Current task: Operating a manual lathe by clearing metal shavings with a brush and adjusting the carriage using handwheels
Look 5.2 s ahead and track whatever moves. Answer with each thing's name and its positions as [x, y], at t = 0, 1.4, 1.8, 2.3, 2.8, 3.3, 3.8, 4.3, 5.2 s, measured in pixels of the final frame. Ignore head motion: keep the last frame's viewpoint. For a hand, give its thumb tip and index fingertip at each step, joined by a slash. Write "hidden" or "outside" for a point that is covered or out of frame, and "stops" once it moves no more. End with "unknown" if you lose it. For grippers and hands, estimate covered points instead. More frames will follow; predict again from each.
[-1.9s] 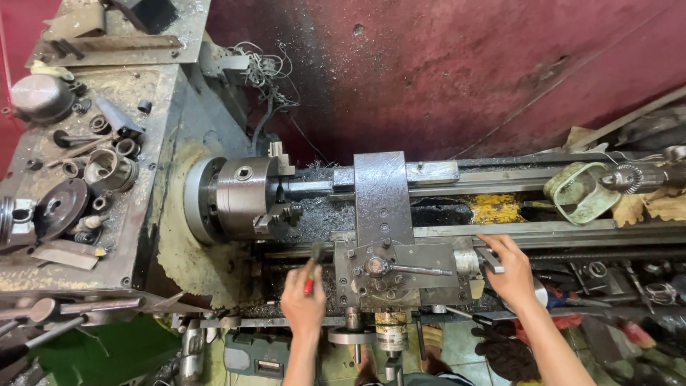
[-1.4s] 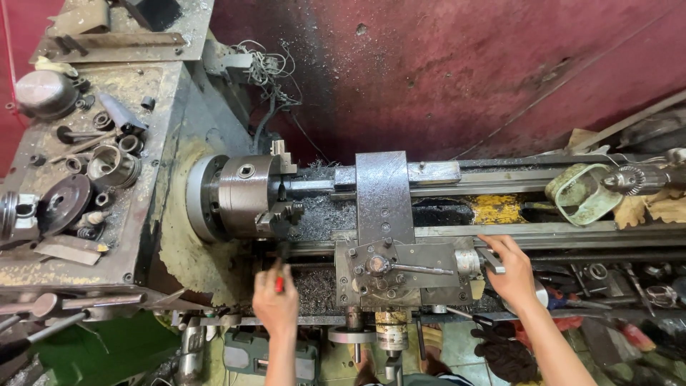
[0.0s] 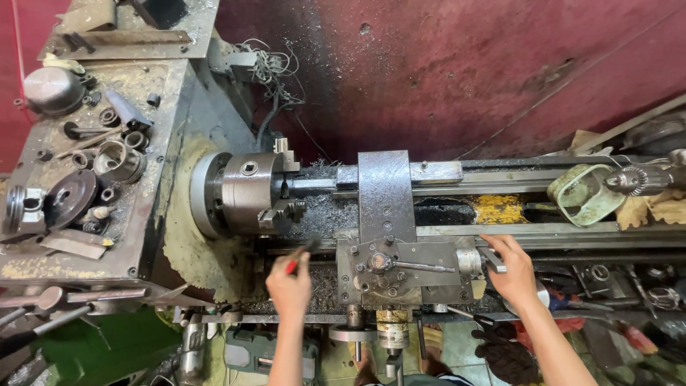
small brush with red-tipped handle: [300, 257] [326, 256] [271, 261] [321, 257] [271, 258] [328, 258] [258, 257] [315, 270] [269, 283]
left hand: [304, 255]/[301, 252] [332, 256]/[328, 246] [279, 256]/[278, 260] [326, 258]/[323, 249] [279, 255]/[274, 261] [334, 261]/[327, 251] [264, 256]/[260, 256] [320, 269]/[316, 260] [276, 278]/[267, 273]

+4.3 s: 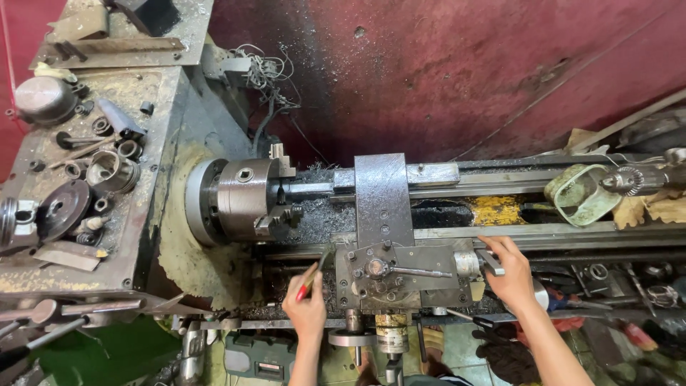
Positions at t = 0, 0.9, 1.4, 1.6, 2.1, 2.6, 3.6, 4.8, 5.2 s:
small brush with red-tipped handle: [313, 276] [266, 289] [294, 283] [253, 285] [303, 270] [295, 250] [328, 236] [313, 237] [320, 231]
left hand: [318, 274]/[314, 265] [274, 284]/[264, 279] [299, 282]/[295, 275] [260, 281]/[254, 281] [310, 270]/[308, 264] [304, 246]/[304, 254] [336, 235]/[331, 238] [320, 239]/[319, 238] [328, 232]/[326, 233]

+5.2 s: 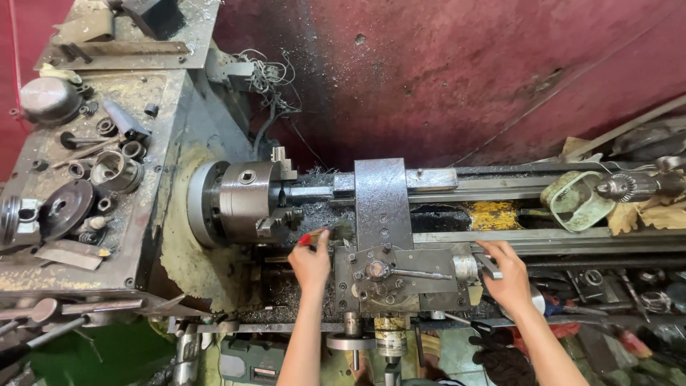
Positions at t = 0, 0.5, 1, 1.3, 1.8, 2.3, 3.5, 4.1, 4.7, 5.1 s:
small brush with red-tipped handle: [319, 234] [303, 243] [302, 243] [304, 243] [305, 244] [303, 246] [318, 234] [320, 231] [316, 235] [310, 240]
left hand: [328, 234]/[326, 235] [308, 245]/[306, 244] [307, 239]/[305, 243] [308, 241]/[306, 244] [308, 243]/[308, 241] [307, 241]/[304, 246] [319, 232]/[320, 235] [324, 228]/[321, 236] [318, 234]/[318, 235] [313, 236]/[315, 240]
right hand: [483, 271]/[476, 244] [484, 268]/[476, 243] [492, 279]/[492, 279] [506, 275]/[500, 286] [504, 258]/[489, 241] [505, 277]/[496, 271] [511, 284]/[504, 281] [522, 266]/[503, 252] [523, 250]/[508, 234] [516, 289]/[505, 284]

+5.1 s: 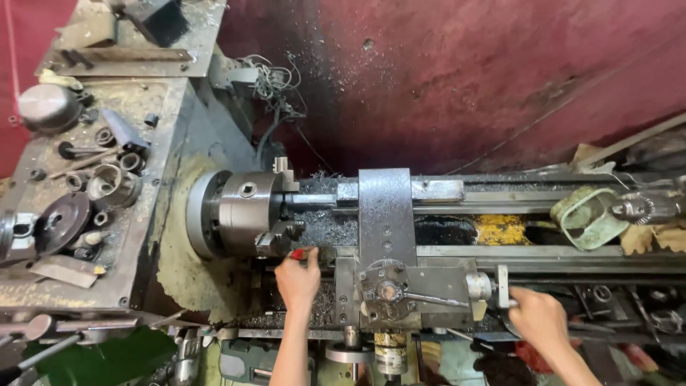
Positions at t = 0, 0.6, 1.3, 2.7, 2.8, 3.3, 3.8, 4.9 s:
small brush with red-tipped handle: [310, 253] [339, 243] [321, 252] [318, 265] [312, 266] [317, 269] [258, 269] [333, 257]
left hand: [314, 250]/[315, 253] [344, 242]/[340, 245] [330, 249]/[321, 257] [323, 265]/[321, 265] [318, 267]/[315, 266] [320, 269]/[318, 265] [266, 266]/[261, 276] [341, 255]/[339, 253]
right hand: [520, 310]/[510, 303] [527, 272]/[516, 256] [512, 295]/[505, 291] stops

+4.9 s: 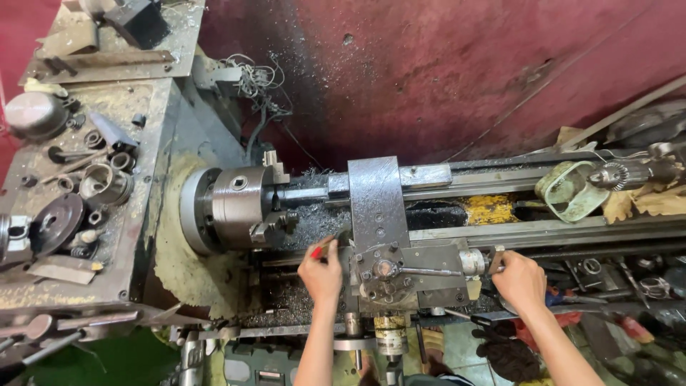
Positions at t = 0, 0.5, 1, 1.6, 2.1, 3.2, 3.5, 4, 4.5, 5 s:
small brush with red-tipped handle: [327, 244] [307, 242] [320, 236] [317, 238] [324, 241] [325, 233] [316, 235] [321, 238] [323, 238] [312, 231]
left hand: [335, 242]/[333, 240] [314, 240]/[311, 239] [325, 238]/[323, 235] [322, 237]/[321, 233] [331, 243]/[331, 238] [331, 231]/[323, 232] [318, 233]/[314, 236] [325, 238]/[321, 235] [327, 236]/[319, 237] [315, 233]/[314, 235]

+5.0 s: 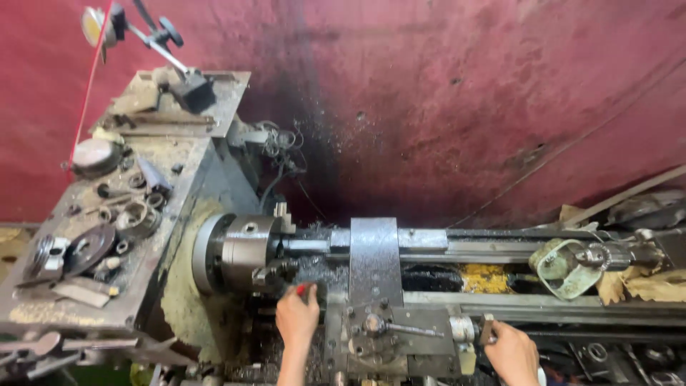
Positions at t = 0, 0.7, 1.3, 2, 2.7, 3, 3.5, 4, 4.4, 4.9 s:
small brush with red-tipped handle: [309, 285] [309, 292] [320, 292] [321, 295] [303, 307] [281, 309] [269, 308] [299, 312] [284, 312] [254, 318]
left hand: [311, 288]/[310, 289] [313, 292]/[311, 291] [324, 292]/[322, 288] [325, 298]/[323, 291] [307, 306]/[304, 303] [285, 309]/[281, 306] [277, 308]/[272, 312] [301, 311]/[297, 312] [289, 309]/[287, 306] [261, 317]/[255, 324]

